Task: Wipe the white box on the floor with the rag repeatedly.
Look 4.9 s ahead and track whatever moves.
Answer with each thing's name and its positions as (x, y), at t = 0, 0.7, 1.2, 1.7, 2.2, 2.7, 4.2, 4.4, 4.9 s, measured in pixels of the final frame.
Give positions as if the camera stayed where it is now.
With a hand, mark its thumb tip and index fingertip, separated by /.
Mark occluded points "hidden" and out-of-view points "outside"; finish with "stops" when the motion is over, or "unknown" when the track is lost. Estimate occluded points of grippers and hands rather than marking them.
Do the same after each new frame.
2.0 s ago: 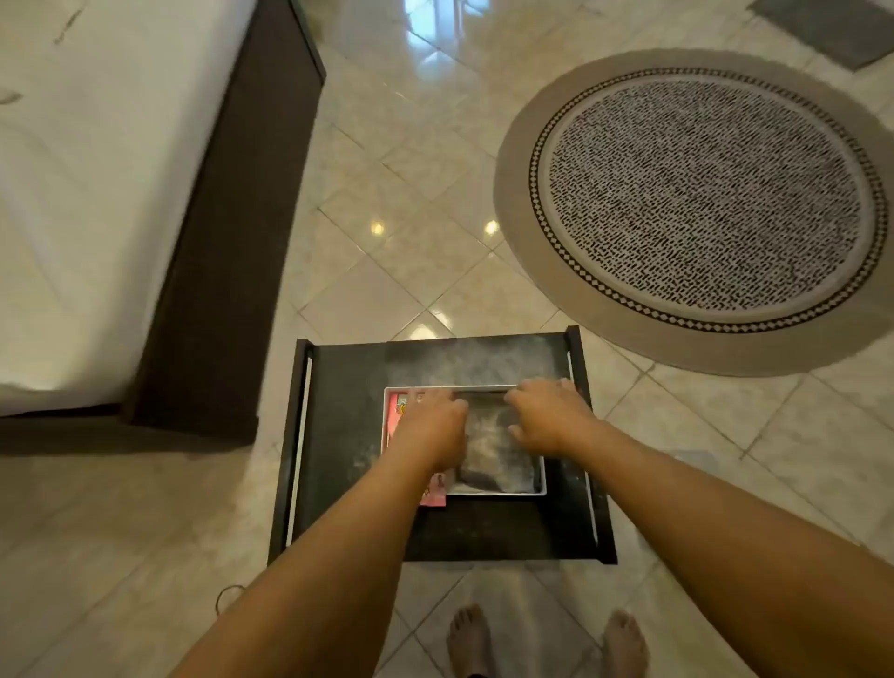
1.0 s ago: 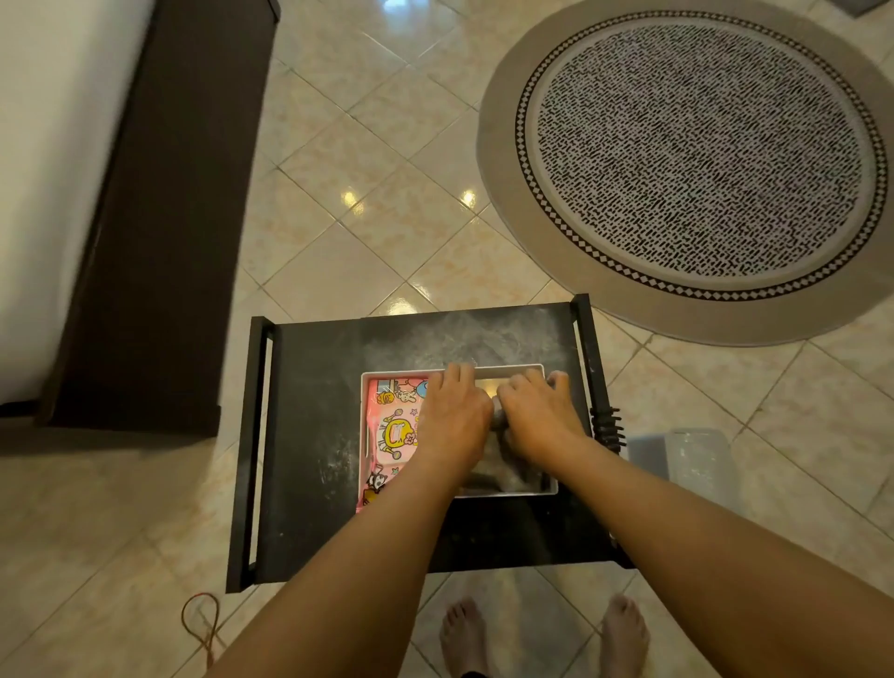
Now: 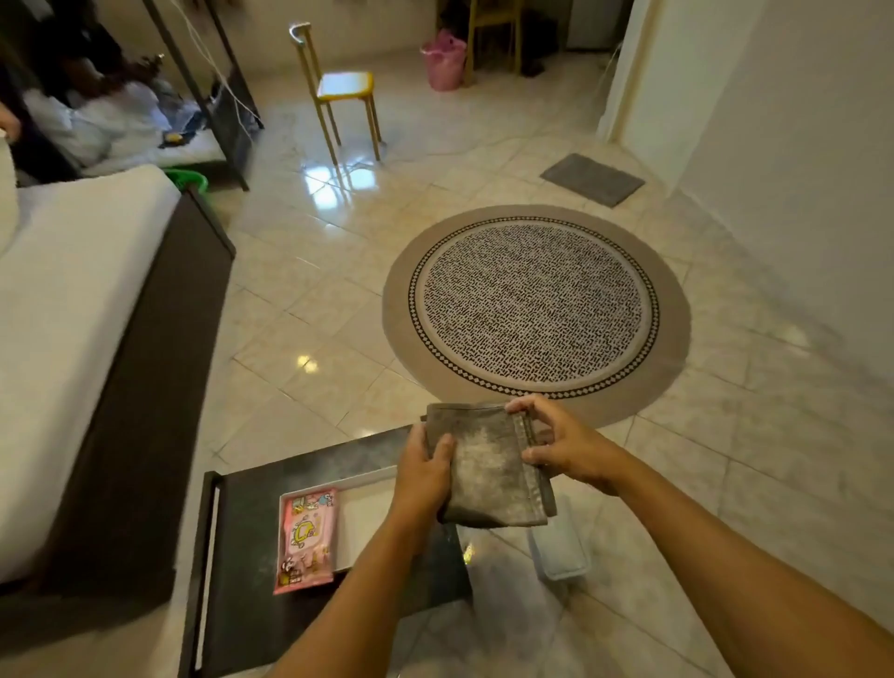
folded grey rag: (489, 466) (567, 546) (556, 537) (559, 554) (552, 548) (548, 543) (552, 543) stops
white lidded plastic box: (559, 545) (559, 545) (559, 545) (559, 545) (572, 579) (572, 575) (570, 578) (575, 553) (578, 556)
left hand: (451, 432)/(452, 424) (549, 536)/(546, 521) (536, 526)/(532, 522) (569, 558)/(559, 525) (574, 552)/(570, 521) (570, 548)/(557, 515) (570, 547)/(567, 517) (568, 556)/(561, 526) (573, 548)/(571, 521)
right hand: (525, 458)/(506, 418) (591, 543)/(572, 513) (579, 527)/(571, 495) (583, 556)/(575, 517) (576, 542)/(569, 507) stops

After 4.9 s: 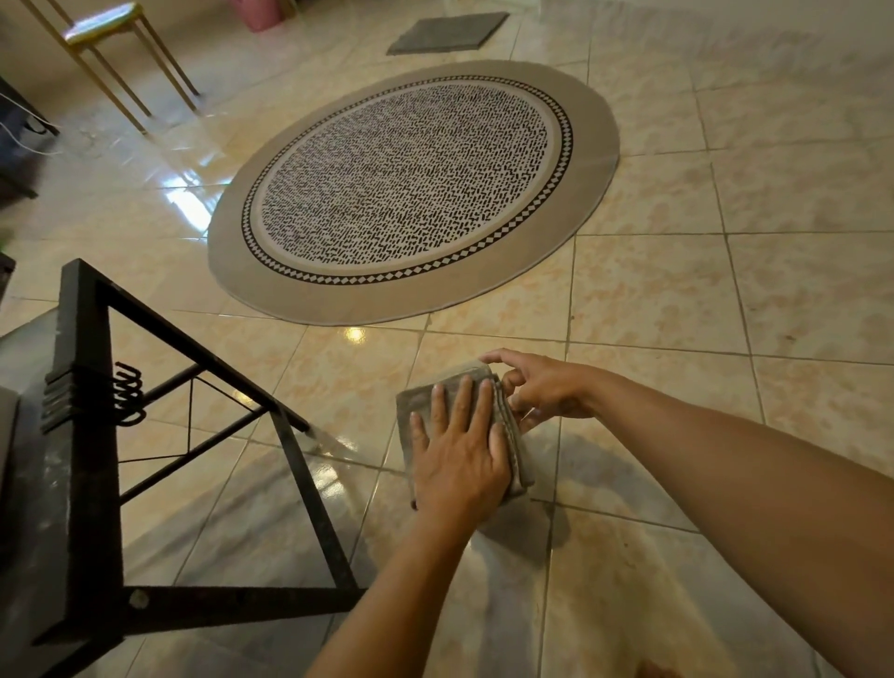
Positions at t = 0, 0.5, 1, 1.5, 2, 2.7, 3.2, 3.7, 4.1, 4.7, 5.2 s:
folded grey rag: (462, 439) (454, 422) (436, 430) (441, 450) (452, 434) (439, 444) (471, 482) (454, 462) (446, 462) (479, 478) (451, 481)
white lidded plastic box: (511, 431) (505, 479) (495, 446) (494, 433) (501, 489) (498, 449) (454, 405) (460, 391) (473, 402) (453, 403) (459, 396)
left hand: (497, 420)/(480, 373) (481, 402)/(462, 358) (458, 415)/(433, 374) (471, 437)/(446, 393) (470, 427)/(446, 381) (464, 436)/(433, 392) (512, 468)/(481, 416) (484, 451)/(456, 403) (472, 447)/(443, 402) (517, 463)/(493, 409) (475, 457)/(448, 409)

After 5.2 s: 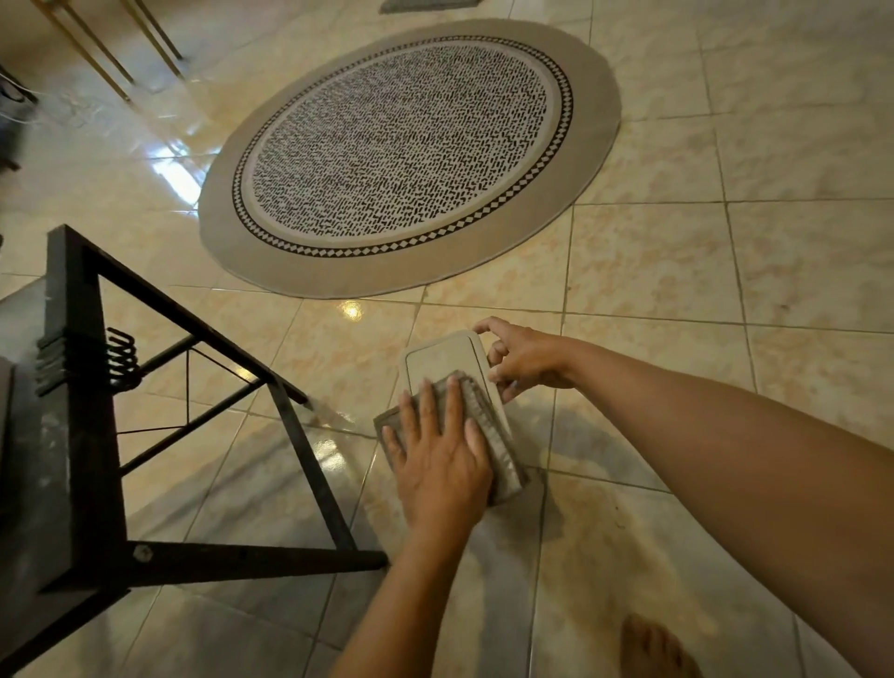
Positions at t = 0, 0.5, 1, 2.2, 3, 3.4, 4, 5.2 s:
folded grey rag: (447, 445) (445, 411) (447, 402) (431, 389) (422, 417) (425, 420) (448, 422) (407, 396)
white lidded plastic box: (455, 365) (450, 344) (489, 370) (480, 438) (469, 398) (467, 390) (502, 406) (471, 384)
left hand: (470, 421)/(444, 375) (475, 402)/(451, 355) (482, 383)/(465, 337) (460, 367)/(438, 324) (453, 403)/(415, 361) (449, 401)/(414, 360) (484, 396)/(479, 347) (446, 380)/(416, 342)
right hand: (494, 378)/(471, 331) (495, 379)/(467, 329) (489, 381)/(464, 332) (489, 380)/(462, 331) (490, 379)/(464, 332) (489, 379)/(466, 329) (506, 342)/(490, 325) (492, 349)/(475, 328)

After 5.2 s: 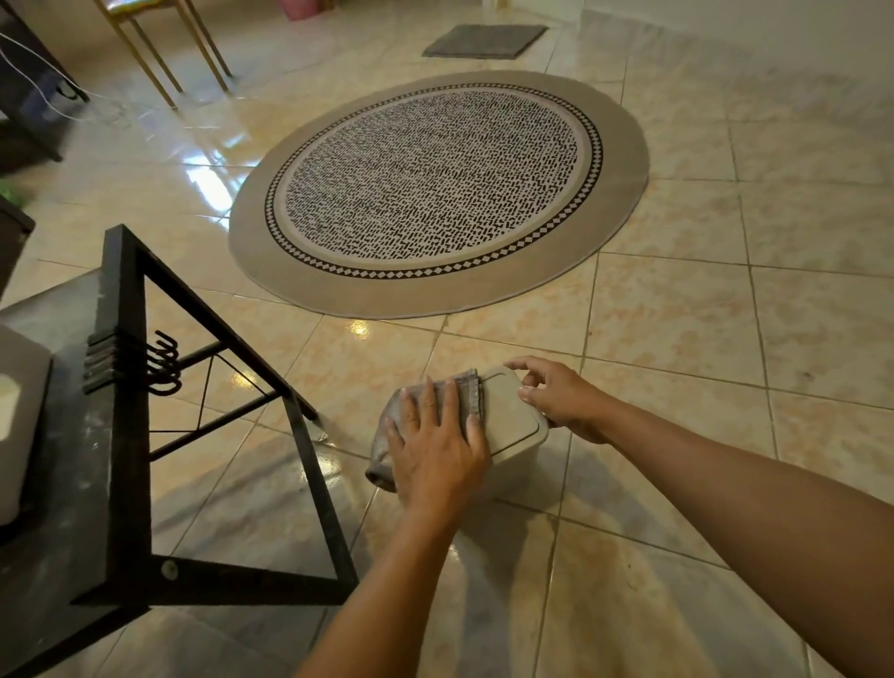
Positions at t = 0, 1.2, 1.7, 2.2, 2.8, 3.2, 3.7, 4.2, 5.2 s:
folded grey rag: (430, 428) (435, 437) (448, 445) (425, 436) (435, 436) (427, 427) (406, 442) (435, 431) (392, 434)
white lidded plastic box: (494, 422) (494, 443) (377, 464) (484, 444) (371, 445) (486, 425) (466, 421) (375, 434) (458, 418)
left hand: (472, 416)/(444, 374) (478, 431)/(464, 381) (487, 435)/(478, 387) (458, 419)/(457, 372) (473, 417)/(460, 371) (460, 406)/(448, 364) (437, 418)/(415, 375) (471, 410)/(455, 367) (415, 405)/(395, 365)
right hand: (518, 389)/(502, 365) (503, 416)/(480, 381) (498, 432)/(468, 395) (497, 425)/(469, 384) (497, 424)/(471, 379) (501, 419)/(477, 376) (500, 415)/(476, 376) (498, 415)/(475, 376) (494, 410)/(473, 371)

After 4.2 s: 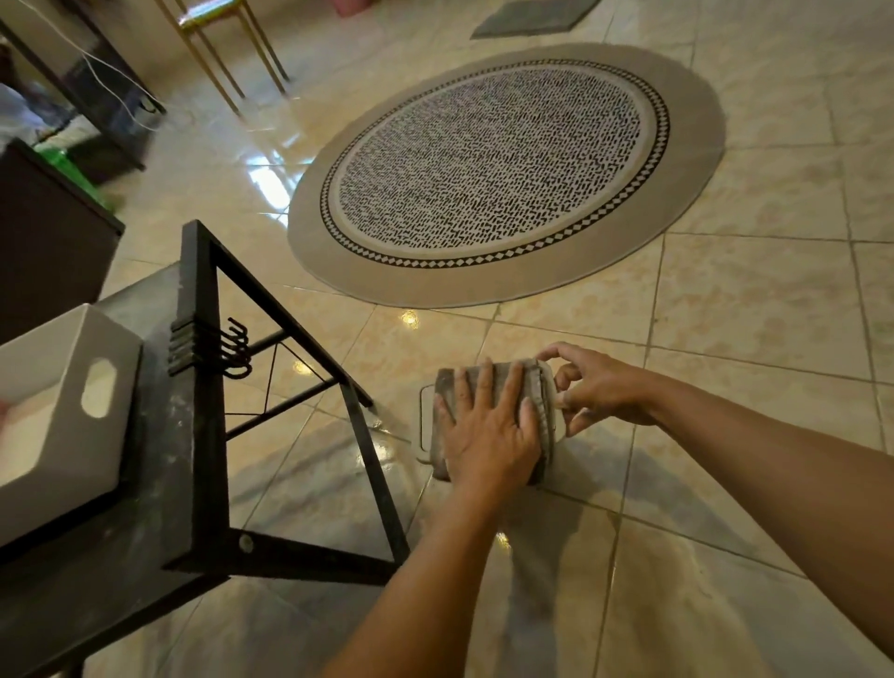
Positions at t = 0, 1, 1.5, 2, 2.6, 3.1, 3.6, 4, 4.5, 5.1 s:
folded grey rag: (492, 421) (447, 423) (477, 439) (498, 443) (479, 447) (482, 430) (487, 427) (484, 426) (484, 431) (482, 420)
white lidded plastic box: (430, 422) (514, 408) (498, 385) (474, 399) (494, 395) (528, 395) (426, 420) (538, 404) (519, 394) (526, 393)
left hand: (529, 400)/(511, 355) (470, 394)/(449, 354) (519, 429)/(515, 384) (544, 472)/(563, 440) (495, 446)/(495, 402) (524, 418)/(528, 377) (531, 405)/(530, 366) (518, 401)/(523, 363) (527, 428)/(507, 377) (516, 399)/(498, 352)

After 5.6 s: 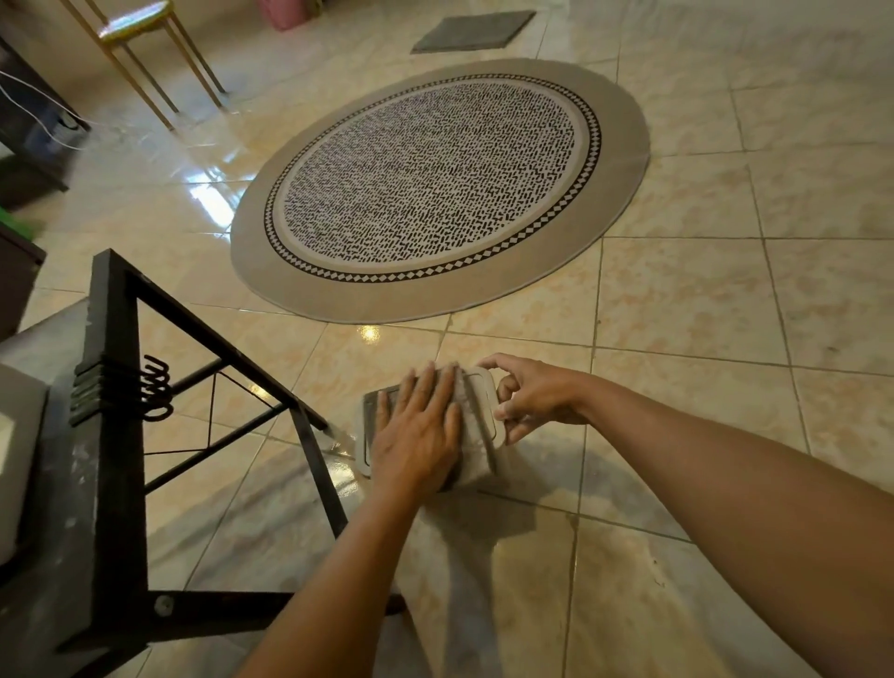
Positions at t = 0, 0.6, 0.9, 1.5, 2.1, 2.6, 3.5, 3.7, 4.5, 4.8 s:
folded grey rag: (429, 431) (456, 433) (441, 435) (456, 432) (449, 423) (458, 425) (405, 445) (448, 425) (444, 441) (431, 428)
white lidded plastic box: (479, 411) (388, 431) (377, 433) (385, 432) (382, 427) (385, 431) (463, 411) (378, 431) (419, 396) (473, 390)
left hand: (459, 406)/(447, 362) (492, 416)/(475, 368) (476, 408)/(472, 364) (487, 405)/(482, 361) (491, 406)/(473, 362) (486, 400)/(471, 355) (425, 418)/(414, 375) (482, 401)/(473, 357) (460, 411)/(439, 370) (452, 398)/(439, 356)
right hand: (501, 416)/(476, 364) (506, 414)/(475, 364) (507, 411)/(478, 361) (508, 414)/(477, 367) (508, 411)/(472, 364) (506, 413)/(473, 365) (501, 409)/(473, 366) (504, 413)/(471, 366) (499, 408)/(472, 363) (492, 390)/(485, 367)

